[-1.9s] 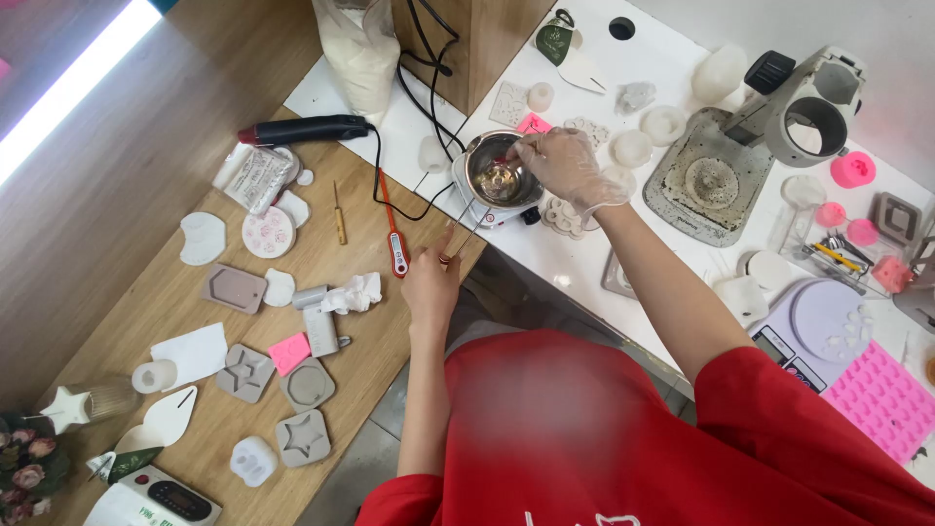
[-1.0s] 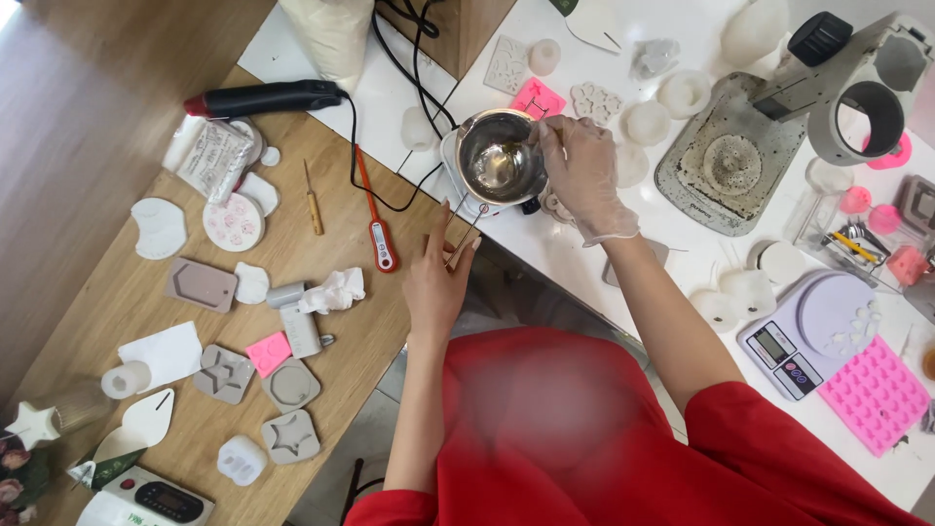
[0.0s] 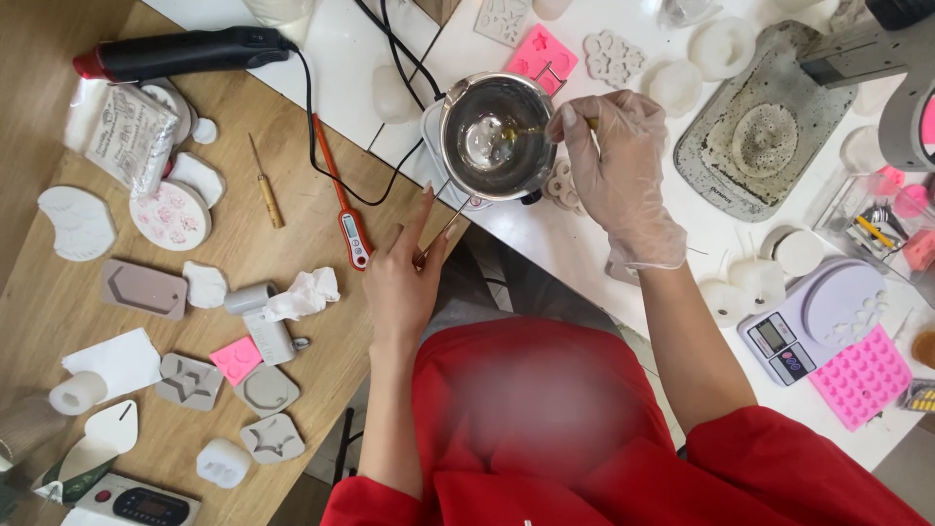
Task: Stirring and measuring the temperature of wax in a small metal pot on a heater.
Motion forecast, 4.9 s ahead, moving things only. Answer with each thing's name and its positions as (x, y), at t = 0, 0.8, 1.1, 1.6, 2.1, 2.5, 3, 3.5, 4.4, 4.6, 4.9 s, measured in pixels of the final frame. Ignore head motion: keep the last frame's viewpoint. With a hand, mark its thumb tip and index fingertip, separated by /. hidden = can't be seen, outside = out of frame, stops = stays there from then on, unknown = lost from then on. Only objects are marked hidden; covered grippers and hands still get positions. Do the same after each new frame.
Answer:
gold stirring spoon: (546, 129) (543, 144) (540, 145) (536, 152) (538, 141) (529, 135) (531, 133) (538, 136) (527, 151) (517, 125) (516, 153)
right hand: (563, 115)/(554, 135) (560, 117)/(554, 147) (563, 115)/(554, 148) (555, 121)/(553, 149) (554, 116)/(551, 145) (546, 115)/(540, 141) (549, 110)/(544, 138) (560, 113)/(552, 140) (539, 124)/(532, 140) (526, 118)/(520, 125) (517, 137)/(516, 153)

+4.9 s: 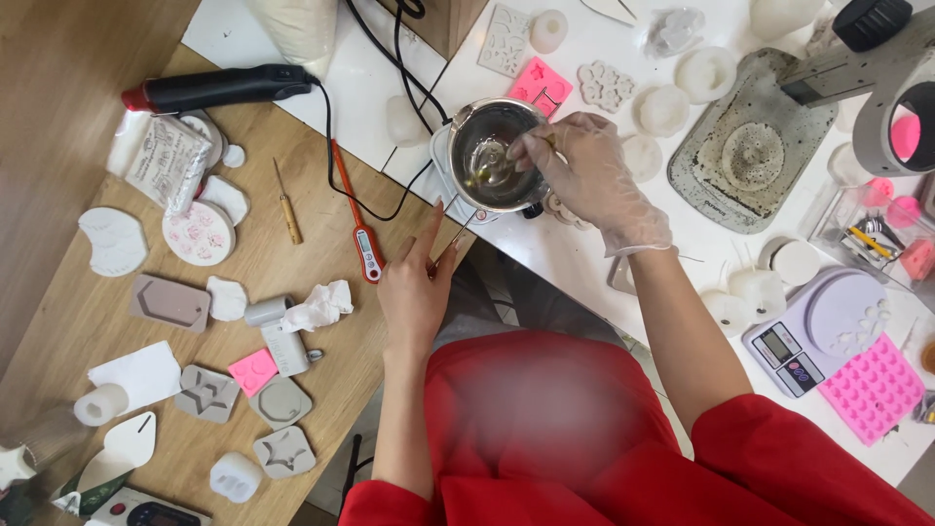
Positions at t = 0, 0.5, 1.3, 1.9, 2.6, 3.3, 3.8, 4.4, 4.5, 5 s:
gold stirring spoon: (523, 159) (526, 145) (529, 134) (527, 149) (528, 140) (531, 139) (550, 158) (561, 188) (559, 186) (554, 182)
right hand: (524, 144)/(522, 160) (535, 140)/(533, 143) (544, 124)/(535, 139) (534, 139)/(529, 147) (549, 126)/(542, 134) (553, 133)/(543, 141) (576, 143)/(566, 154) (590, 165)/(576, 186) (596, 165)/(579, 186) (601, 157)/(577, 179)

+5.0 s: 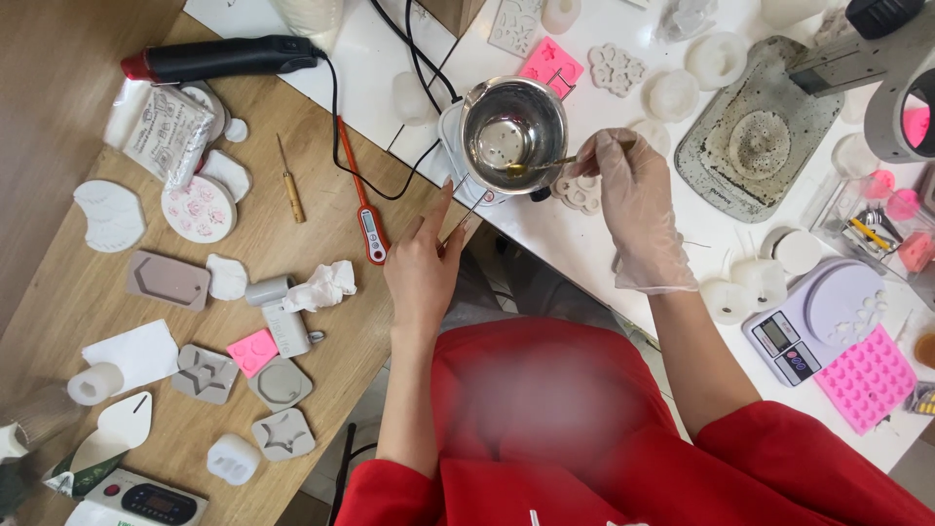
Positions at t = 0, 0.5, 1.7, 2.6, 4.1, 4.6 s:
gold stirring spoon: (558, 162) (541, 124) (546, 124) (550, 135) (532, 123) (525, 129)
right hand: (606, 137)/(582, 159) (563, 116)/(551, 125) (571, 106)/(563, 121) (569, 122)/(568, 121) (536, 118)/(532, 119) (527, 116)/(526, 120)

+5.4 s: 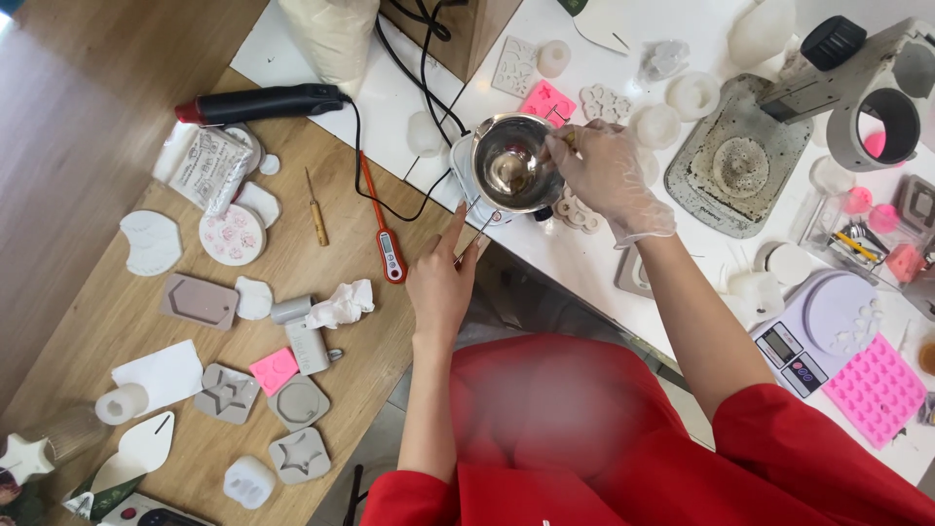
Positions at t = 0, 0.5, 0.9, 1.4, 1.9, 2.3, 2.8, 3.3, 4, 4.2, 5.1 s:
red digital probe thermometer: (389, 250) (389, 250) (389, 250) (389, 250) (392, 240) (424, 304) (521, 339) (641, 304) (693, 226) (679, 211) (647, 159)
red thermometer probe cover: (373, 193) (373, 193) (373, 193) (373, 193) (381, 195) (396, 240) (436, 327) (525, 331) (404, 293) (380, 266) (379, 258)
left hand: (476, 242)/(465, 201) (475, 244)/(464, 202) (476, 245)/(464, 204) (482, 256)/(417, 211) (413, 252)/(371, 240) (442, 304)/(419, 295) (547, 321)/(529, 327) (541, 321)/(575, 307) (414, 291)/(403, 296) (397, 267)/(371, 266) (391, 266)/(369, 256)
right hand: (551, 145)/(552, 153) (546, 138)/(544, 146) (548, 136)/(543, 142) (553, 146)/(570, 124) (667, 183)/(665, 171) (598, 307)/(591, 292) (554, 330)/(533, 309) (648, 291)/(655, 298) (727, 224)/(711, 208) (712, 207)/(694, 197) (674, 146)/(653, 147)

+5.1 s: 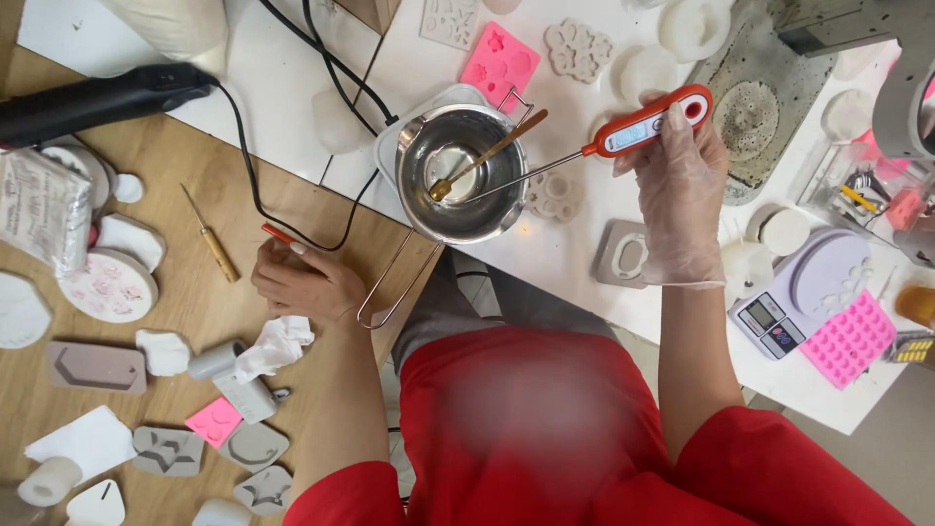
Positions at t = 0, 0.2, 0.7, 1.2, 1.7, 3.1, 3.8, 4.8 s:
red digital probe thermometer: (636, 130) (635, 134) (590, 126) stops
right hand: (676, 112)/(646, 100) (677, 115)/(650, 105) (629, 101)/(613, 91) (634, 101)/(620, 90) (622, 103)/(607, 92) (622, 98)/(607, 93) (631, 98)/(612, 98) (629, 98)/(605, 95)

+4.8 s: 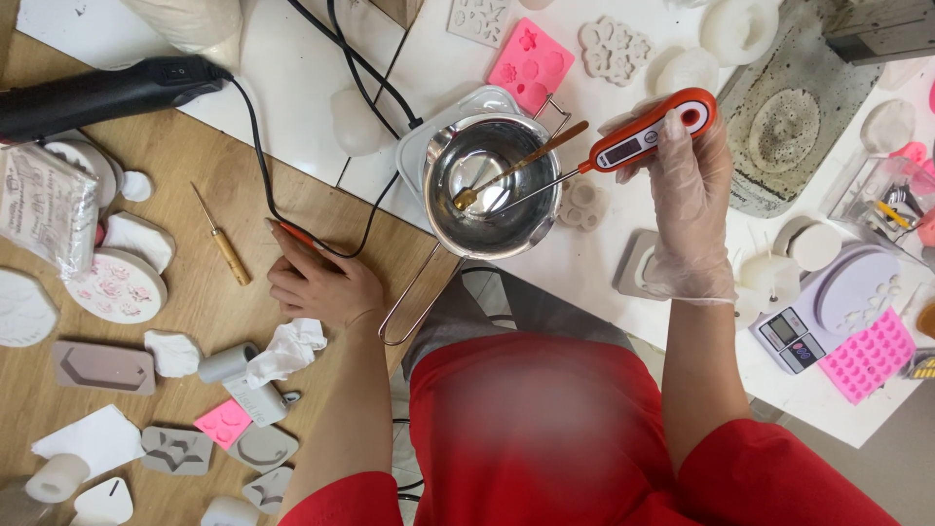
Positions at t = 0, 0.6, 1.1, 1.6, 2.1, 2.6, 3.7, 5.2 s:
red digital probe thermometer: (631, 143) (629, 145) (627, 145) (627, 145) (627, 145) (626, 146) (625, 143) (789, 136)
red thermometer probe cover: (297, 234) (299, 236) (299, 234) (300, 233) (297, 234) (299, 234) (298, 231) (303, 201)
left hand: (315, 242)/(270, 227) (316, 243)/(272, 228) (323, 247)/(272, 226) (324, 247)/(272, 226) (320, 246)/(272, 226) (319, 245)/(271, 227) (313, 239)/(269, 224) (311, 215)/(264, 206)
right hand: (679, 116)/(648, 107) (672, 117)/(647, 108) (666, 123)/(649, 109) (665, 121)/(648, 107) (664, 121)/(648, 107) (663, 123)/(646, 108) (669, 115)/(643, 107) (876, 120)/(831, 110)

